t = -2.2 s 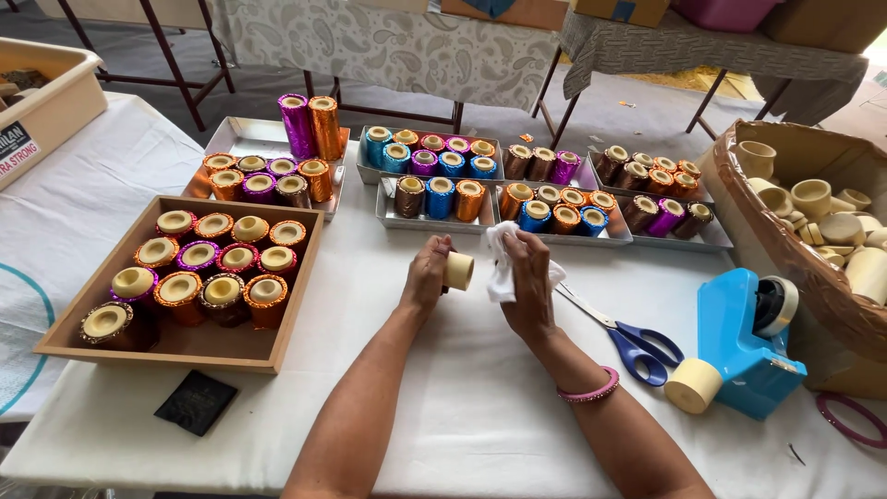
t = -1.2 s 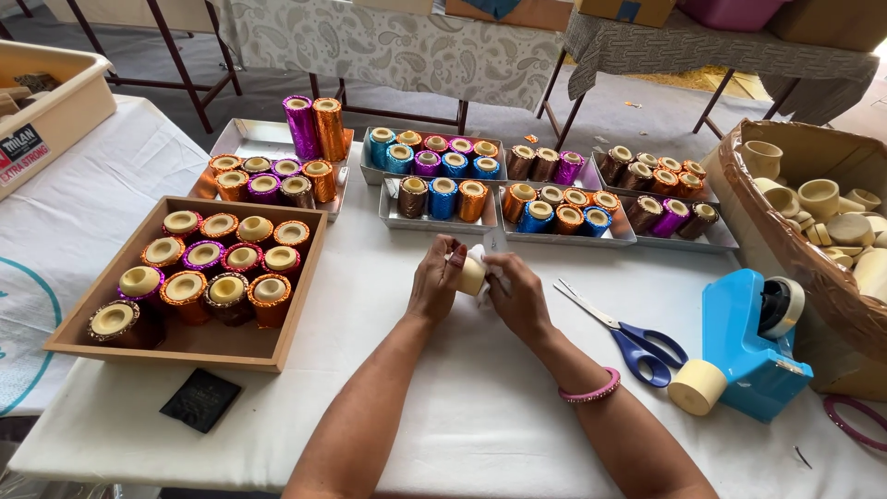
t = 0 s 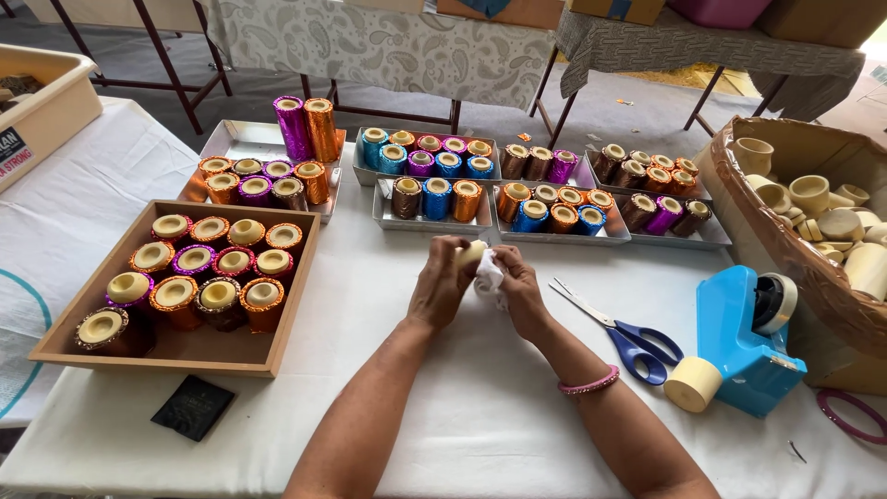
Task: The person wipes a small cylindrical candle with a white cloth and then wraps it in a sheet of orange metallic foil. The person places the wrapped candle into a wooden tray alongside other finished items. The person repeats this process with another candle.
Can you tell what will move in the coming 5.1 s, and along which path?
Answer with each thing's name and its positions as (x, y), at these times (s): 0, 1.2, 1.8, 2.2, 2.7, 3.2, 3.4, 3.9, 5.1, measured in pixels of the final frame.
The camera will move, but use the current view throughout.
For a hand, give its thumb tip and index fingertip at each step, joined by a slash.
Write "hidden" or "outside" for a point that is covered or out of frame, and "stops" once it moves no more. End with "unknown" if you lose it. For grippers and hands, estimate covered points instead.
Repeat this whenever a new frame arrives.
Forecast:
white cloth: (488, 276) (506, 279) (495, 281) (500, 267) (495, 267) (492, 269) (493, 262) (488, 266) (479, 270)
left hand: (476, 260)/(462, 244) (490, 267)/(472, 244) (453, 238)/(453, 252) (459, 246)/(459, 252) (480, 289)/(473, 252) (477, 278)/(475, 241) (480, 261)/(457, 231) (482, 273)/(464, 238) (461, 250)/(465, 244)
right hand: (496, 265)/(487, 255) (502, 260)/(499, 251) (493, 284)/(483, 272) (487, 273)/(485, 254) (486, 285)/(485, 271) (493, 275)/(489, 271) (495, 276)/(494, 256) (495, 275)/(493, 248) (483, 279)/(480, 249)

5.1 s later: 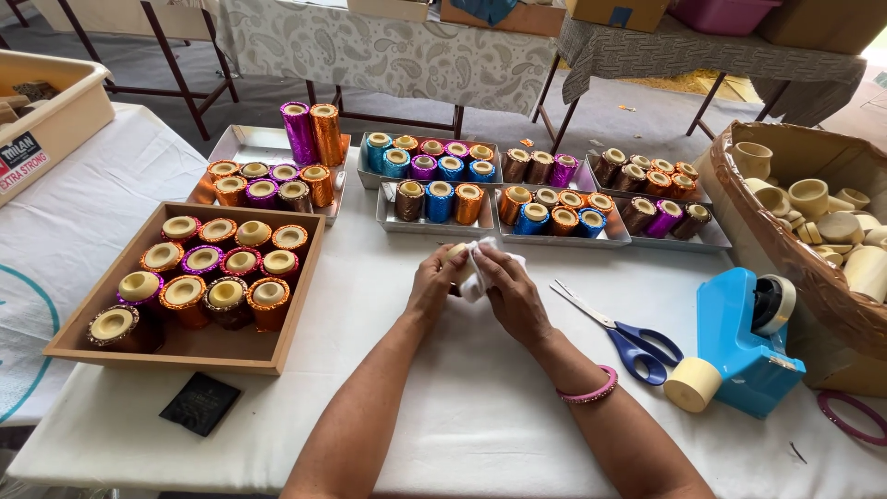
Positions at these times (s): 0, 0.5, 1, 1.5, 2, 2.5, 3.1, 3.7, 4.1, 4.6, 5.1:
small cream cylindrical candle: (457, 258) (483, 271) (474, 256) (467, 262) (483, 270) (480, 266) (456, 267) (476, 272) (468, 268) (462, 265) (476, 270)
white cloth: (480, 273) (503, 264) (496, 274) (506, 255) (508, 267) (508, 279) (535, 260) (496, 278) (498, 287) (511, 260) (495, 262)
left hand: (462, 253)/(466, 248) (491, 280)/(483, 250) (485, 269)/(468, 239) (464, 244)/(463, 248) (480, 261)/(479, 248) (496, 282)/(472, 250) (447, 238)/(452, 255) (486, 272)/(472, 251) (480, 269)/(464, 247) (463, 248)/(458, 253) (477, 259)/(468, 253)
right hand: (484, 283)/(481, 252) (506, 265)/(507, 251) (501, 267)/(493, 247) (503, 267)/(497, 256) (504, 274)/(498, 254) (504, 270)/(504, 256) (492, 275)/(485, 261) (489, 278)/(491, 260) (498, 289)/(489, 275) (486, 278)/(480, 264) (491, 276)/(491, 254)

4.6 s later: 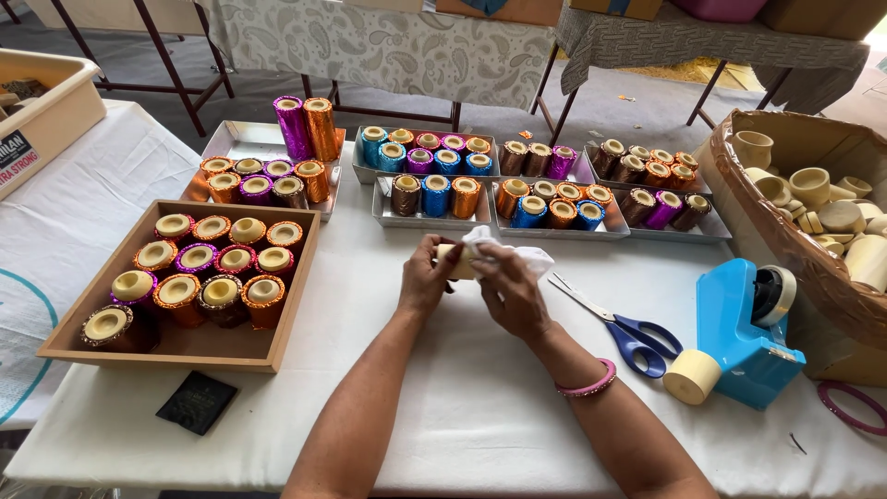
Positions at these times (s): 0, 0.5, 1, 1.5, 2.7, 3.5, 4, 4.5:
small cream cylindrical candle: (459, 261) (472, 265) (469, 273) (471, 283) (479, 273) (469, 257) (452, 255) (466, 256)
white cloth: (507, 255) (492, 257) (508, 275) (515, 255) (509, 283) (498, 288) (486, 267) (491, 280)
left hand: (460, 243)/(454, 248) (473, 254)/(465, 248) (457, 246)/(461, 253) (460, 249)/(464, 258) (472, 252)/(470, 253) (471, 248)/(461, 240) (438, 234)/(447, 245) (471, 254)/(455, 244)
right hand: (482, 273)/(476, 259) (488, 271)/(488, 249) (483, 273)/(479, 248) (481, 276)/(474, 264) (492, 272)/(490, 257) (485, 282)/(481, 265) (471, 283)/(483, 257) (480, 271)/(494, 253)

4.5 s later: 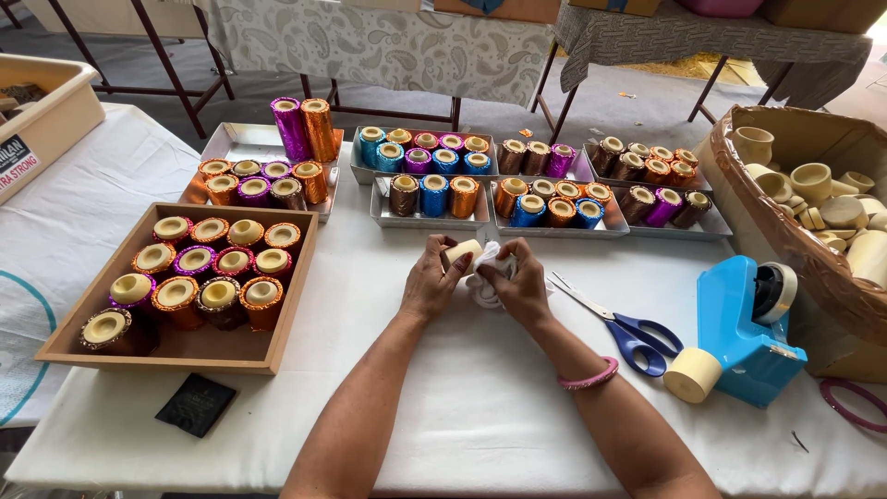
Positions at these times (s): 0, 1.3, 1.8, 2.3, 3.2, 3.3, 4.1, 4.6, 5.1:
white cloth: (488, 280) (492, 283) (493, 266) (486, 262) (499, 270) (491, 266) (491, 283) (486, 269) (483, 257)
left hand: (468, 254)/(453, 244) (482, 274)/(459, 243) (471, 274)/(460, 241) (473, 274)/(463, 241) (468, 276)/(464, 241) (468, 275)/(462, 242) (489, 272)/(463, 239) (449, 237)/(451, 253) (457, 245)/(461, 250)
right hand: (477, 272)/(491, 253) (489, 265)/(486, 246) (483, 282)/(473, 269) (478, 277)/(468, 259) (479, 284)/(472, 272) (475, 283)/(466, 269) (492, 263)/(492, 248) (480, 275)/(478, 268) (471, 275)/(471, 242)

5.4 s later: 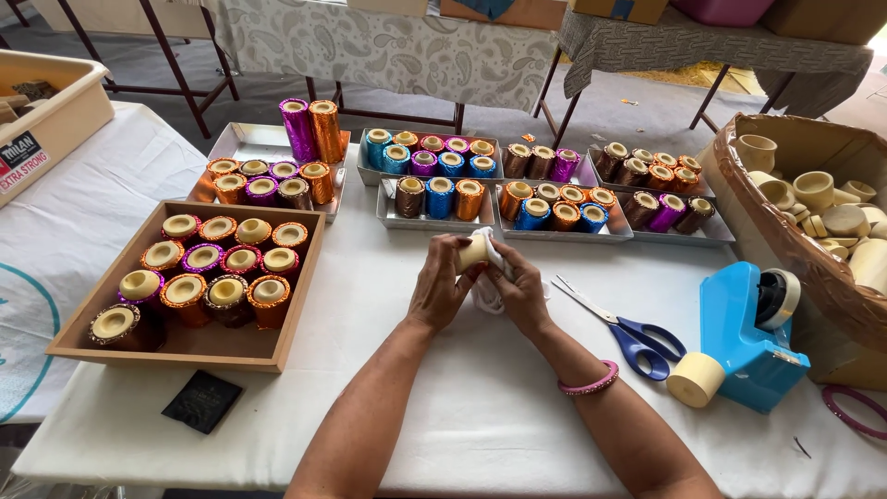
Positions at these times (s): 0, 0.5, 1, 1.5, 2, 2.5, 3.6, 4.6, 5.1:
small cream cylindrical candle: (471, 252) (463, 259) (462, 252) (475, 264) (455, 250) (468, 270) (480, 271) (467, 265) (459, 268)
white cloth: (491, 281) (487, 288) (506, 257) (507, 271) (492, 257) (487, 270) (494, 291) (489, 297) (494, 287)
left hand: (480, 262)/(463, 240) (458, 242)/(451, 241) (469, 250)/(459, 243) (486, 279)/(464, 248) (447, 236)/(450, 244) (462, 245)/(466, 255) (483, 268)/(466, 251) (470, 253)/(461, 244) (448, 240)/(458, 253)
right hand: (486, 266)/(488, 239) (484, 275)/(489, 256) (482, 271)/(479, 238) (491, 262)/(496, 246) (498, 259)/(496, 236) (487, 273)/(480, 253) (495, 265)/(493, 253) (490, 282)/(490, 283) (475, 293)/(478, 277)

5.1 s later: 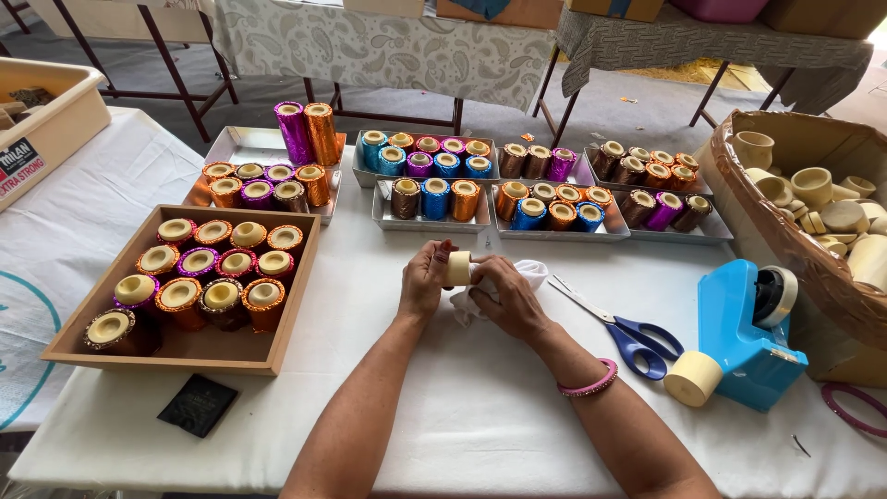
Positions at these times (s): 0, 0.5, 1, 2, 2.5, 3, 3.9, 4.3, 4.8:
small cream cylindrical candle: (457, 269) (464, 254) (474, 257) (466, 264) (472, 266) (467, 267) (472, 264) (474, 259) (475, 257)
white cloth: (492, 287) (487, 267) (498, 281) (496, 266) (497, 258) (504, 264) (507, 260) (509, 270) (502, 261)
left hand: (445, 241)/(456, 253) (473, 265)/(462, 241) (486, 275)/(469, 259) (473, 275)/(467, 240) (475, 280)/(470, 244) (472, 278)/(473, 246) (477, 274)/(472, 244) (480, 277)/(474, 242) (482, 274)/(476, 238)
right hand: (473, 293)/(476, 278) (479, 275)/(486, 252) (491, 260)/(485, 238) (477, 279)/(473, 263) (480, 272)/(479, 254) (478, 280)/(473, 274) (485, 277)/(476, 263) (481, 283)/(472, 272) (497, 265)/(492, 255)

